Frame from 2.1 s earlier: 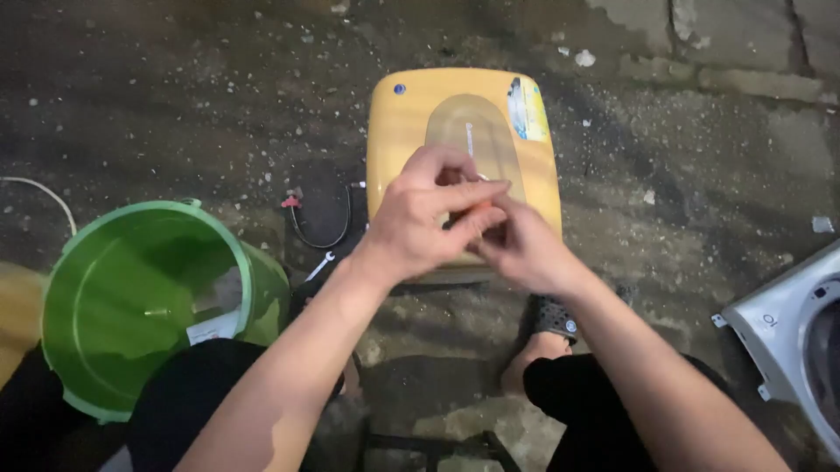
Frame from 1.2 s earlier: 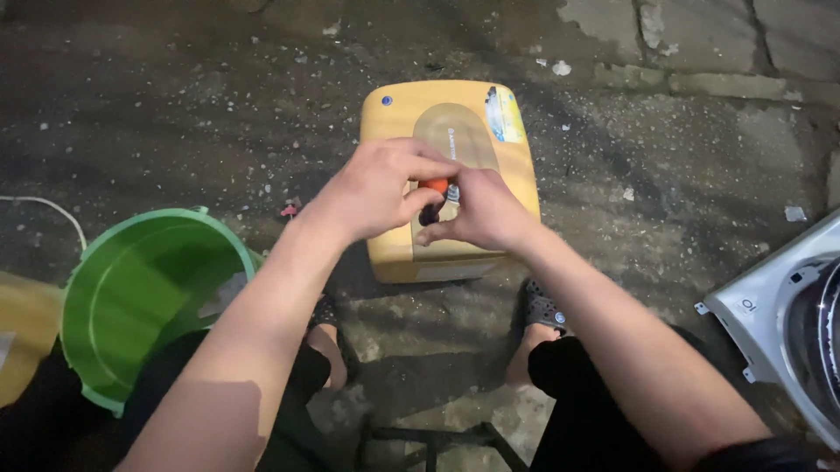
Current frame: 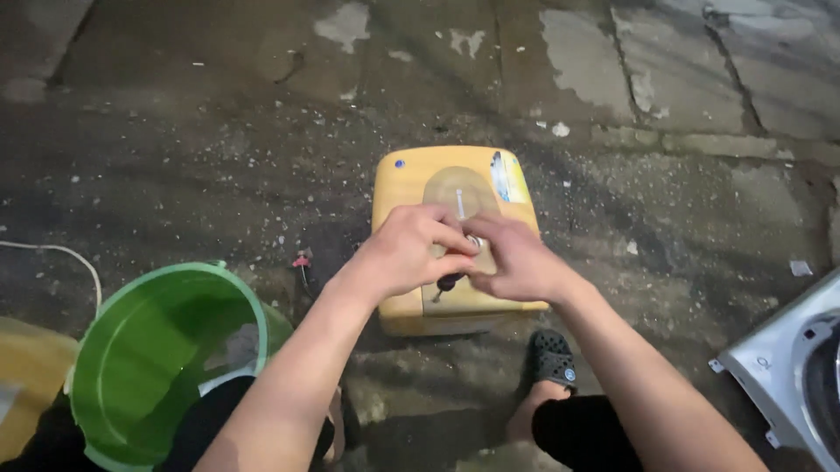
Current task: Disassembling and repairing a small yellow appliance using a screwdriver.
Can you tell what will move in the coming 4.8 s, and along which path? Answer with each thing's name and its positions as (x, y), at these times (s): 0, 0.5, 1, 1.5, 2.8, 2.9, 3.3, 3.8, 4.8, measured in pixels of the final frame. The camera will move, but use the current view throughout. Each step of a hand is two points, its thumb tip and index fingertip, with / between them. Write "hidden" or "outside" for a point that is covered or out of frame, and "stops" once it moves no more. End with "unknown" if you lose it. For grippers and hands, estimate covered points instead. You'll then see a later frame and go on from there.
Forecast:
right hand: (472, 279)/(459, 244) (443, 291)/(465, 253) (437, 302)/(444, 268) (479, 266)/(462, 229) (449, 306)/(439, 243) (492, 265)/(485, 231) (549, 245)/(532, 235) (444, 282)/(432, 261) (442, 300)/(433, 246)

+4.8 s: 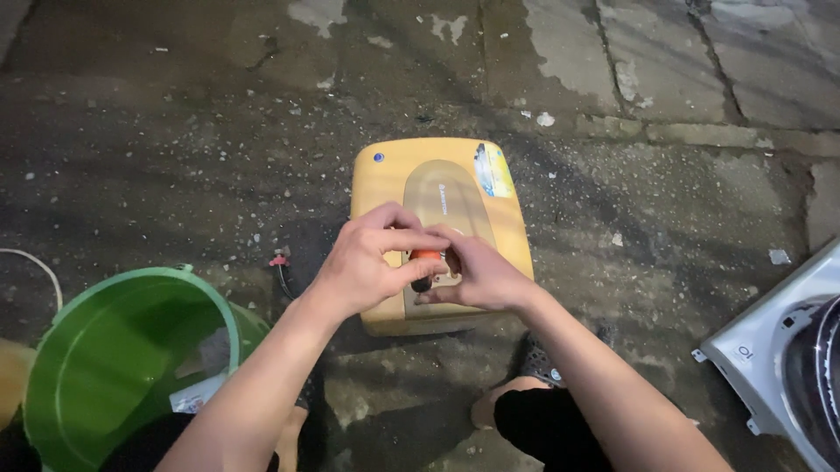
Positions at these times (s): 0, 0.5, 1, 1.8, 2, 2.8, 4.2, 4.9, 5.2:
left hand: (437, 263)/(441, 247) (445, 278)/(452, 258) (440, 272)/(444, 249) (435, 281)/(462, 253) (442, 291)/(453, 263) (420, 269)/(445, 245) (432, 274)/(451, 248) (431, 273)/(447, 246) (439, 281)/(444, 250)
right hand: (423, 303)/(412, 246) (425, 299)/(418, 271) (461, 264)/(443, 223) (420, 323)/(416, 269) (420, 306)/(416, 269) (479, 266)/(467, 241) (479, 286)/(466, 269) (441, 294)/(442, 276) (429, 291)/(421, 273)

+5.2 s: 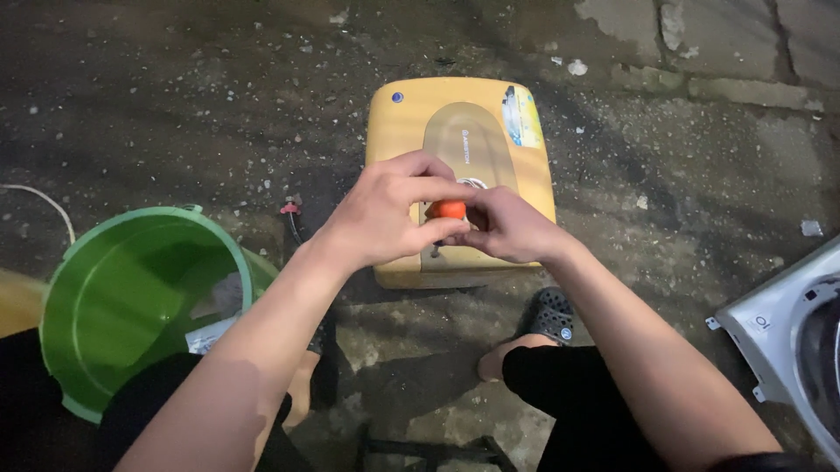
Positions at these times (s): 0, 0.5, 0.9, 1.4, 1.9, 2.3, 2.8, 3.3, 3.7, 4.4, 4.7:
left hand: (463, 230)/(471, 196) (466, 227)/(475, 197) (460, 231)/(474, 199) (460, 236)/(480, 194) (463, 237)/(474, 191) (468, 233)/(474, 196) (471, 232)/(480, 193) (466, 239)/(481, 196) (468, 246)/(489, 199) (466, 240)/(481, 197) (467, 239)/(477, 191)
right hand: (449, 241)/(442, 223) (449, 240)/(434, 204) (444, 244)/(428, 197) (442, 250)/(437, 204) (484, 231)/(475, 210) (473, 238)/(477, 231) (453, 246)/(443, 221) (445, 258)/(441, 213) (451, 251)/(432, 210) (462, 240)/(454, 211) (479, 226)/(481, 209)

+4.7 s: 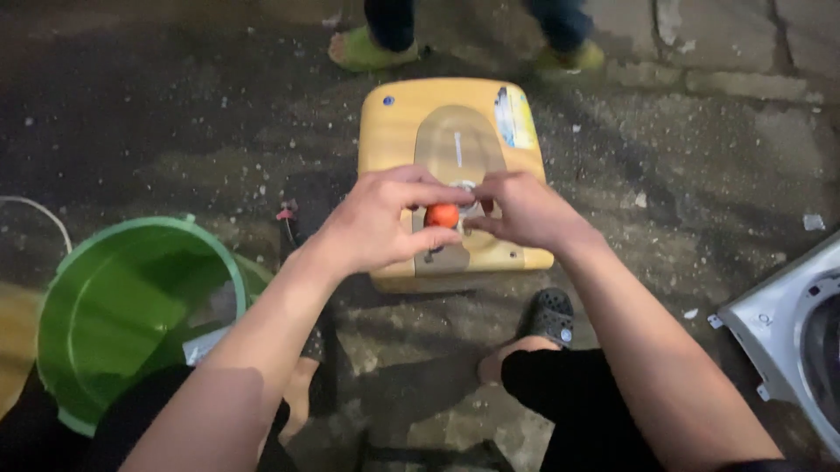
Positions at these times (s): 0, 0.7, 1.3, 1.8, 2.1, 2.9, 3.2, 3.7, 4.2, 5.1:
orange and black handled screwdriver: (441, 218) (444, 215) (444, 215) (451, 211) (446, 221) (439, 228) (434, 223) (441, 226) (448, 223) (440, 187)
left hand: (456, 243)/(465, 195) (456, 235)/(468, 193) (455, 235)/(467, 192) (462, 241)/(469, 185) (456, 246)/(471, 198) (451, 254)/(467, 210) (443, 238)/(472, 199) (463, 248)/(479, 211) (467, 248)/(480, 206) (461, 182)/(458, 148)
right hand: (472, 228)/(473, 212) (474, 228)/(470, 222) (462, 241)/(472, 236) (440, 246)/(444, 234) (440, 249)/(448, 233) (442, 252)/(436, 238) (444, 244)/(436, 235) (436, 248)/(427, 233) (443, 246)/(453, 236) (523, 252)/(517, 239)

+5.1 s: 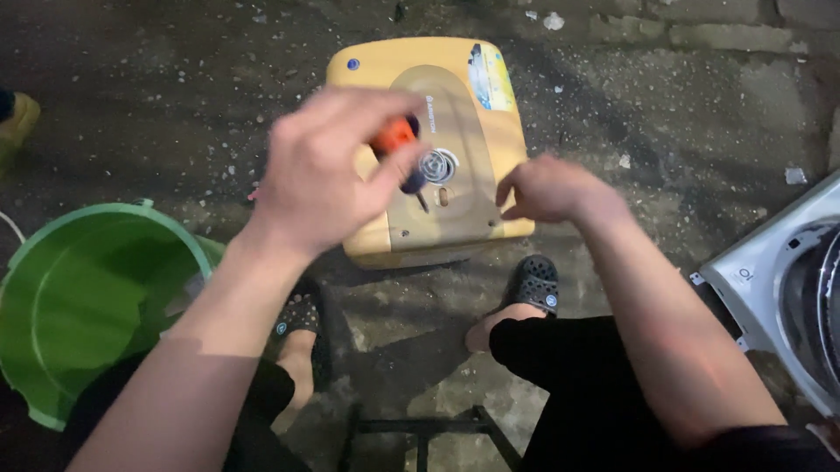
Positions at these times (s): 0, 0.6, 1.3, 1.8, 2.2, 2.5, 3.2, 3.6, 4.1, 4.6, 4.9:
orange and black handled screwdriver: (402, 151) (483, 160) (548, 173) (538, 173) (541, 182) (543, 182) (532, 180) (546, 185) (548, 190) (549, 195) (540, 182)
left hand: (424, 143)/(418, 106) (501, 161)/(503, 122) (577, 182)/(581, 148) (568, 185)/(567, 149) (569, 192)/(579, 168) (557, 195)/(585, 160) (570, 201)/(584, 155) (554, 201)/(585, 162) (549, 199)/(589, 168) (567, 211)/(587, 169) (548, 184)/(579, 153)
right hand: (503, 220)/(497, 207) (517, 217)/(499, 208) (503, 214)/(506, 200) (501, 211)/(499, 193) (498, 209)/(489, 187) (498, 207)/(486, 182) (500, 216)/(499, 207) (517, 224)/(518, 206) (522, 198)/(548, 183) (595, 166)/(564, 140) (587, 186)/(551, 154)

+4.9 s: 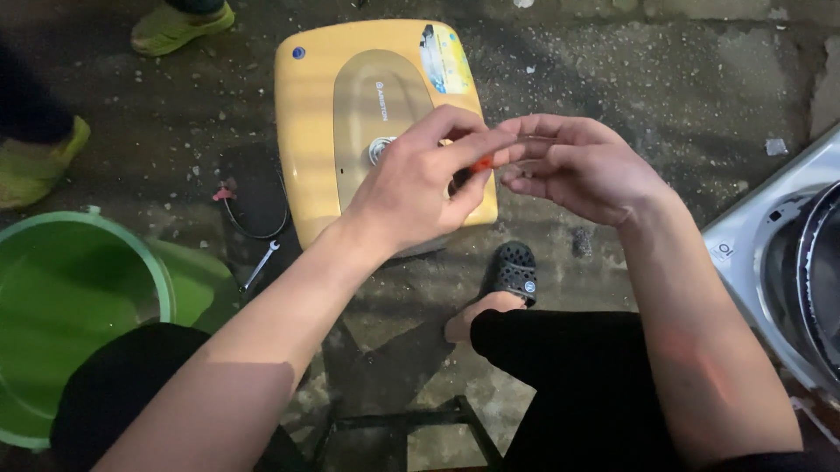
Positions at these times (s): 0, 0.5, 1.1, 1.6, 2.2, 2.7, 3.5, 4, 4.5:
orange and black handled screwdriver: (478, 165) (499, 174) (480, 166) (481, 160) (474, 162) (481, 167) (468, 172) stops
left hand: (488, 167)/(513, 132) (527, 207)/(541, 174) (490, 179)/(505, 135) (487, 173)/(503, 132) (490, 177)/(500, 138) (488, 175)/(509, 140) (486, 186)/(487, 145) (482, 187)/(487, 148) (487, 182)/(491, 143)
right hand: (536, 167)/(497, 136) (524, 176)/(502, 168) (522, 196)/(503, 190) (487, 169)/(463, 155) (473, 188)/(475, 160) (471, 200)/(463, 170) (441, 211)/(429, 174) (440, 214)/(430, 179) (449, 221)/(439, 188)

